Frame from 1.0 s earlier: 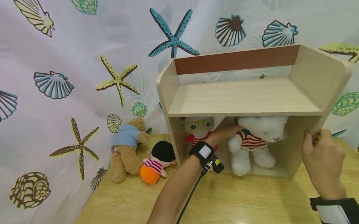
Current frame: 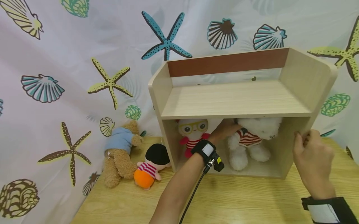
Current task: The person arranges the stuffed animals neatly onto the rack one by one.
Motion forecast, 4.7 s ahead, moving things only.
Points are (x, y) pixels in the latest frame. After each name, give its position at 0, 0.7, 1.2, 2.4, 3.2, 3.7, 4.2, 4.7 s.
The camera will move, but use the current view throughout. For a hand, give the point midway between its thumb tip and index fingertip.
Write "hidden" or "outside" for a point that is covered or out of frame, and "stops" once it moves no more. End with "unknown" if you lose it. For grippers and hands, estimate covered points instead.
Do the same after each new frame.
white teddy bear in striped sweater: (251, 138) (247, 138) (246, 138) stops
left hand: (241, 120) (238, 121) (236, 120) (230, 120) (229, 125) (225, 129) (221, 133) (216, 136)

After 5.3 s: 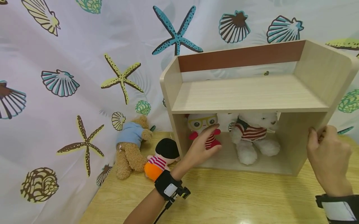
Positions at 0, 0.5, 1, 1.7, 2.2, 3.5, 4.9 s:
left hand: (219, 135) (216, 137) (210, 137) (203, 138) (196, 138) (179, 139) (170, 146)

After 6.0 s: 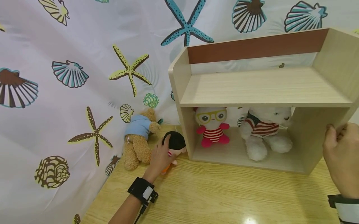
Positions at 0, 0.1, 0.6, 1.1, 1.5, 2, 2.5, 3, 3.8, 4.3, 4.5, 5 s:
Shin-chan plush doll with orange shorts: (169, 151) (169, 151) (169, 151) (167, 150) (167, 149) (164, 146) (162, 141) (160, 137) (160, 133) (162, 131) (164, 130) (168, 125)
left hand: (175, 143) (175, 142) (174, 142) (172, 141) (170, 140) (166, 138) (163, 134) (160, 131) (160, 130) (160, 129) (161, 128) (167, 122)

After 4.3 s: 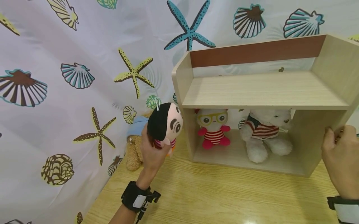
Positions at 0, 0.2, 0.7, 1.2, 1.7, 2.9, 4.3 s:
Shin-chan plush doll with orange shorts: (165, 131) (167, 129) (171, 124) (181, 119) (192, 115) (211, 76) (214, 63)
left hand: (162, 129) (164, 129) (169, 123) (177, 116) (184, 110) (195, 71) (199, 60)

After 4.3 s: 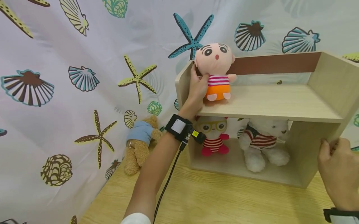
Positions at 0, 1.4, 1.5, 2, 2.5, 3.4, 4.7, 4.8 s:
left hand: (202, 69) (198, 71) (198, 71) (198, 73) (198, 76) (185, 89) (165, 109) (164, 110)

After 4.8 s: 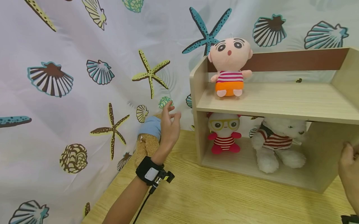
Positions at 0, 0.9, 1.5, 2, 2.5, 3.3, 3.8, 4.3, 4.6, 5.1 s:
left hand: (177, 106) (172, 111) (168, 112) (169, 116) (169, 119) (168, 123) (166, 125) (164, 126) (164, 126) (161, 126)

